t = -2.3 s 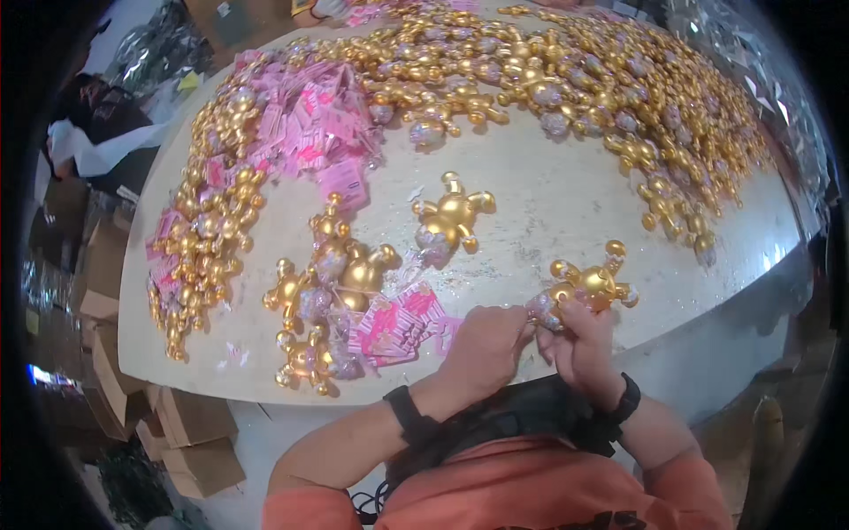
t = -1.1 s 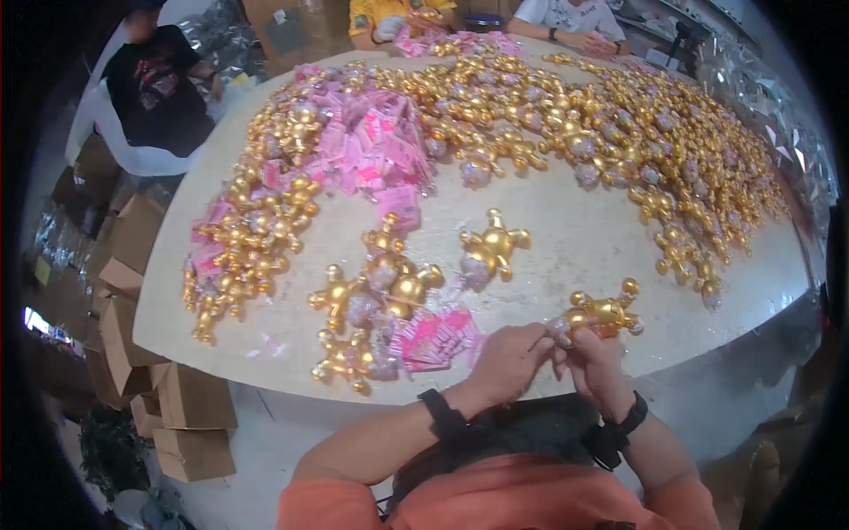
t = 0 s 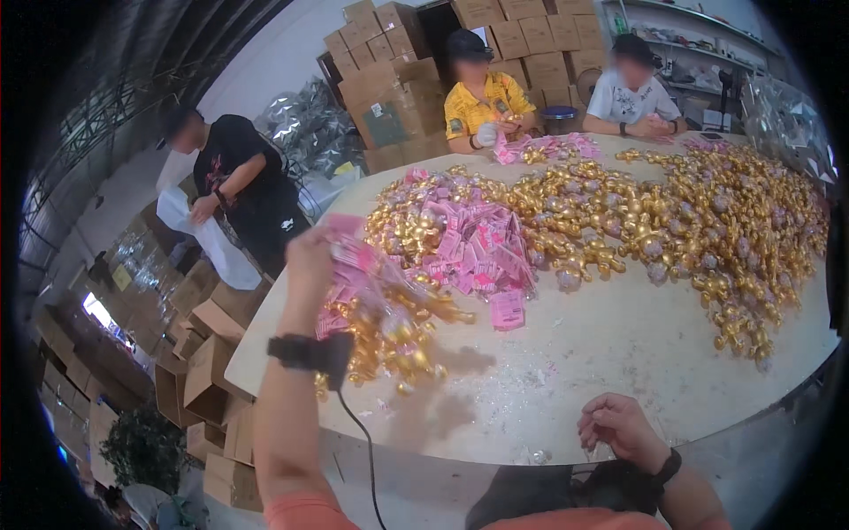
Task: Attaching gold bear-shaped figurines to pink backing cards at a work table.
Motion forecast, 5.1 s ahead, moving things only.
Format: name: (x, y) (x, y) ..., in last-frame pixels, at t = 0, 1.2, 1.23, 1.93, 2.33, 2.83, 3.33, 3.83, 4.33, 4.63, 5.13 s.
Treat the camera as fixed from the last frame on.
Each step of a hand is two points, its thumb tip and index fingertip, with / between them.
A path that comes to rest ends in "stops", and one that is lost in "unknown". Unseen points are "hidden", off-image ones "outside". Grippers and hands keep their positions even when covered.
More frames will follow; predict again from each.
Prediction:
bunch of gold bears on pink cards: (382, 307) (388, 285) (388, 285) hidden hidden hidden hidden hidden hidden hidden hidden
pile of pink backing cards: (480, 252) (496, 255) (489, 259) (510, 284) (508, 289) (529, 320) (548, 348) (547, 345) (643, 362) (689, 353) (720, 331)
heap of gold bear figurines: (690, 225) (690, 225) (690, 225) (710, 230) (687, 221) stops
left hand: (323, 243)/(334, 233) (505, 265)/(487, 240) (503, 268)/(486, 242) (521, 296)/(496, 268) (522, 304)/(498, 274) (547, 325)/(516, 297) (520, 345)/(505, 297) (532, 369)/(501, 327) (663, 391)/(627, 374) (724, 363)/(689, 345) (726, 331)/(697, 323)
right hand: (596, 416)/(589, 411) (605, 409)/(594, 411) (603, 409)/(593, 410) (731, 330)/(761, 297) (683, 280)/(709, 253) (584, 380)/(590, 321) (578, 411)/(585, 367) (567, 425)/(581, 371) (705, 385)/(700, 348) (746, 350)/(742, 323) (765, 343)/(756, 308)

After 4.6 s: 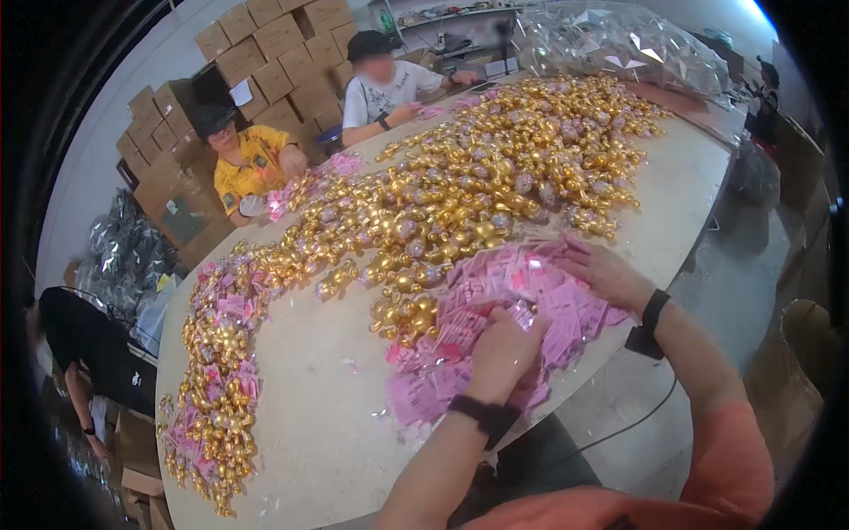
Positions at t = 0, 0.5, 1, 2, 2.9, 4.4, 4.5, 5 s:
pile of pink backing cards: (504, 325) (526, 286) (523, 293) (505, 309) (514, 297) (521, 281) (517, 287) (527, 269)
heap of gold bear figurines: (491, 179) (491, 179) (487, 181) (437, 213) (443, 202) (422, 208) stops
left hand: (547, 318)/(498, 317) (531, 287)/(496, 293) (555, 338)/(538, 282) (568, 328)/(548, 277) (565, 332)/(547, 279) (517, 383)/(500, 324) (507, 422)/(485, 363) (541, 359)/(529, 323)
right hand: (578, 282)/(556, 262) (599, 264)/(567, 237) (576, 208)/(590, 173) (465, 244)/(440, 212) (551, 191)/(551, 166) (593, 309)/(601, 260) (580, 311)/(588, 258) (624, 263)/(611, 233)

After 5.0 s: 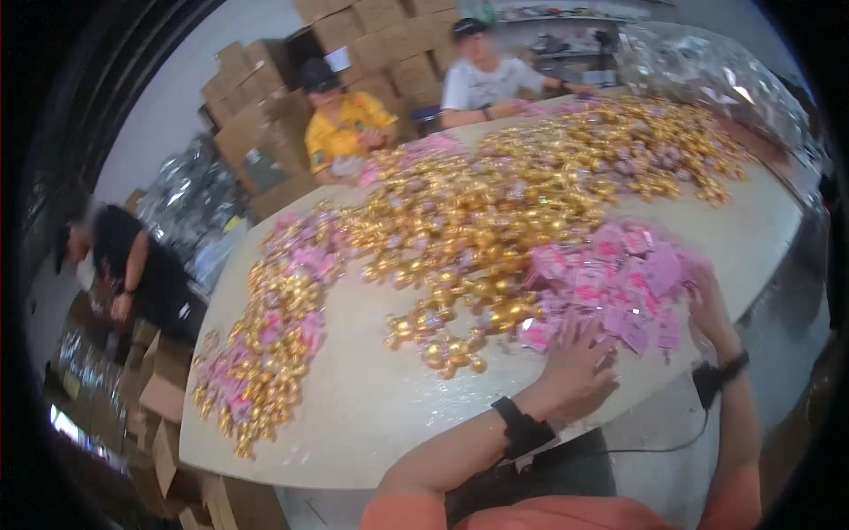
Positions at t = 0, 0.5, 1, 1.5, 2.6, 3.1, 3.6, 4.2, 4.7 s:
handful of gold bears on pink cards: hidden (297, 280) (300, 272) (291, 280) (271, 314) hidden hidden hidden hidden
handful of gold bears on pink cards: hidden hidden hidden hidden (309, 270) (269, 298) (260, 341) hidden hidden
handful of pink backing cards: hidden hidden hidden hidden hidden (318, 279) (309, 270) (272, 259) (252, 230)
left hand: (606, 373)/(604, 337) (354, 306)/(349, 297) (313, 279)/(308, 262) (268, 270)/(269, 257) (332, 273)/(324, 264) (250, 288)/(241, 282) (322, 281)/(320, 269) (242, 242)/(249, 240) (247, 228)/(254, 224)
right hand: (696, 300)/(692, 268) (531, 427)/(524, 412) (539, 422)/(536, 406) (542, 422)/(538, 406) (542, 423)/(538, 405) (542, 427)/(539, 410) (552, 424)/(549, 414) (544, 422)/(537, 404) (547, 419)/(539, 408)

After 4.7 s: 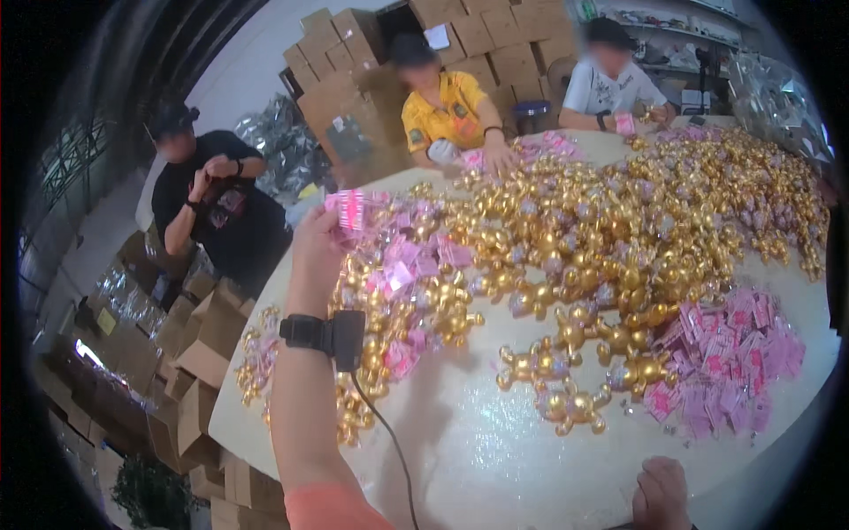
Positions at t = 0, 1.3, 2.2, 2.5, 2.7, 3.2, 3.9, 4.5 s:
handful of pink backing cards: (349, 215) (585, 487) (586, 491) (734, 361) (745, 322) hidden hidden hidden
handful of pink backing cards: hidden (396, 281) (396, 281) (396, 281) (396, 281) (411, 268) (423, 257) (421, 242)
left hand: (341, 211)/(350, 206) (338, 301)/(339, 305) (579, 454)/(582, 438) (505, 454)/(507, 440) (479, 471)/(481, 459) (406, 292)/(403, 286) (425, 290)/(416, 268) (403, 228)/(404, 223)
right hand: (644, 488)/(642, 477) (596, 493)/(601, 472) (600, 488)/(596, 463) (741, 378)/(738, 355) (770, 308)/(769, 303) (614, 504)/(614, 485) stops

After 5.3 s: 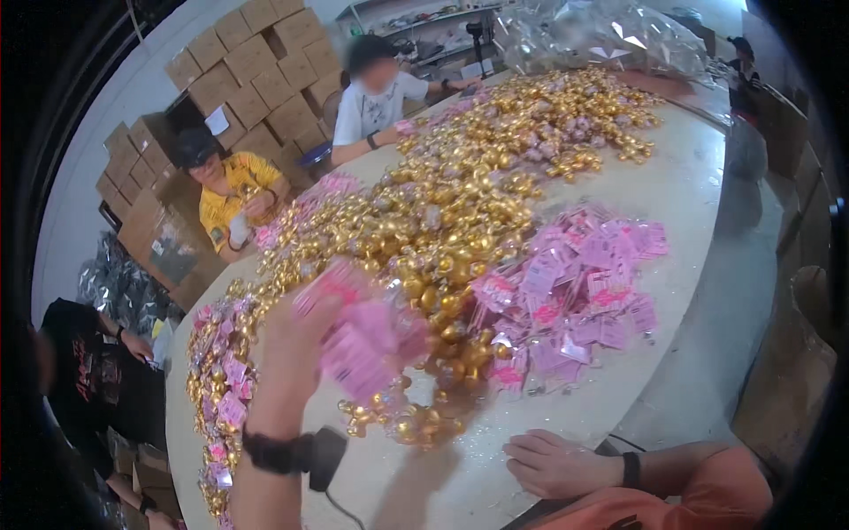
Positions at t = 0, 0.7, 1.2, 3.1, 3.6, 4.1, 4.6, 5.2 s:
pile of pink backing cards: (577, 291) (579, 277) (600, 257) (610, 262) stops
small stack of pink backing cards: hidden hidden hidden hidden (580, 234) (558, 282) (429, 476) outside
left hand: (336, 297)/(343, 289) (609, 327)/(582, 276) (622, 314)/(617, 288) (457, 529)/(448, 516) outside/(439, 522) (440, 517)/(435, 504) (450, 482)/(443, 468) (386, 526)/(400, 511)
right hand: (526, 482)/(518, 464) (612, 308)/(614, 263) (641, 250)/(640, 210) (570, 211)/(582, 207) (567, 189)/(583, 203) (536, 233)/(551, 242) (389, 430)/(401, 430) outside/(393, 508)

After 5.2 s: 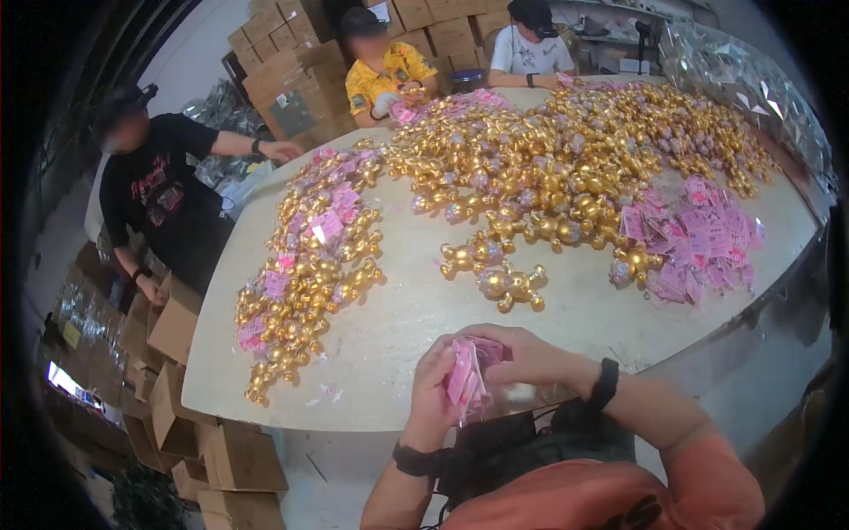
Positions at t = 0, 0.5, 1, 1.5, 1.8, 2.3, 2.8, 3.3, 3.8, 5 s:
small stack of pink backing cards: (470, 371) (477, 360) (449, 359) (465, 320) (471, 324) (471, 354) (487, 362) (495, 367) (498, 360) (505, 353)
left hand: (446, 347)/(463, 340) (458, 343)/(453, 324) (428, 349)/(447, 326) (477, 317)/(482, 297) (486, 337)/(474, 285) (476, 375)/(447, 334) (486, 388)/(466, 344) (485, 385)/(488, 344) (484, 371)/(476, 335) (485, 376)/(474, 338)
right hand: (484, 379)/(459, 334) (486, 343)/(480, 333) (493, 344)/(481, 318) (469, 339)/(454, 339) (485, 319)/(472, 318) (465, 335)/(448, 337) (499, 353)/(504, 347) (530, 371)/(522, 358) (509, 339)/(492, 333) (536, 343)/(531, 350)

